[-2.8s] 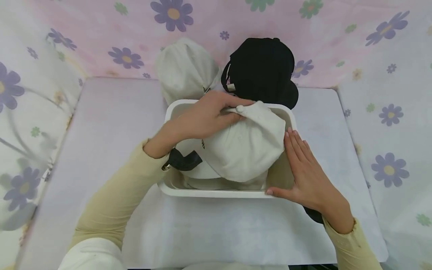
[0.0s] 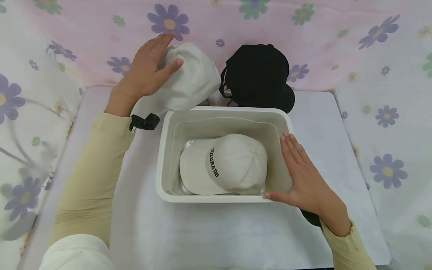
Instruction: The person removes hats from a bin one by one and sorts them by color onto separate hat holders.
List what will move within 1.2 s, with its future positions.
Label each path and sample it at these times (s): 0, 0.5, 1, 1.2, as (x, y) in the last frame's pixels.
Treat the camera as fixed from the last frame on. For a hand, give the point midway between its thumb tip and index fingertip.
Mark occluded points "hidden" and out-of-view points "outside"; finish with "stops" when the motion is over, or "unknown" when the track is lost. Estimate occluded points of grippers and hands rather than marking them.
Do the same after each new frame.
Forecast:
left hand: (168, 46) (135, 51) (128, 75) (127, 85)
right hand: (268, 166) (267, 166) (223, 103) (209, 55)

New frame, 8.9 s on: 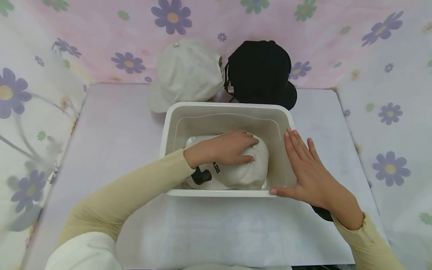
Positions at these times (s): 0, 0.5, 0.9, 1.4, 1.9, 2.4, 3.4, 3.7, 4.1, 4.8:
white baseball cap with black lettering: (234, 166) (235, 166) (235, 168) (242, 163) (241, 163) (239, 165) (242, 160) (244, 158) (246, 156) (240, 106)
left hand: (252, 151) (250, 159) (245, 164) (252, 155) (253, 152) (247, 159) (253, 138) (254, 138) (253, 133) (231, 77)

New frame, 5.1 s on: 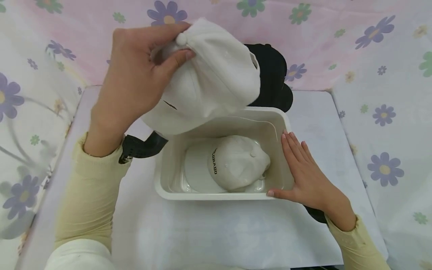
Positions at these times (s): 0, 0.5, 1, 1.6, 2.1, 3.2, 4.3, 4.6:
white baseball cap with black lettering: (203, 78) (184, 63) (187, 72) (187, 74) (187, 75) (180, 78) (180, 79) (177, 77)
left hand: (192, 42) (173, 33) (180, 47) (176, 52) (172, 49) (127, 89) (143, 103) (134, 94)
right hand: (270, 164) (271, 165) (270, 165) (270, 165) (271, 165) (221, 92) (204, 65) (204, 60)

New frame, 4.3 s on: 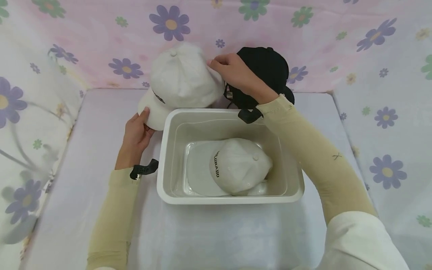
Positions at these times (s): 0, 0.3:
left hand: (144, 106) (136, 97)

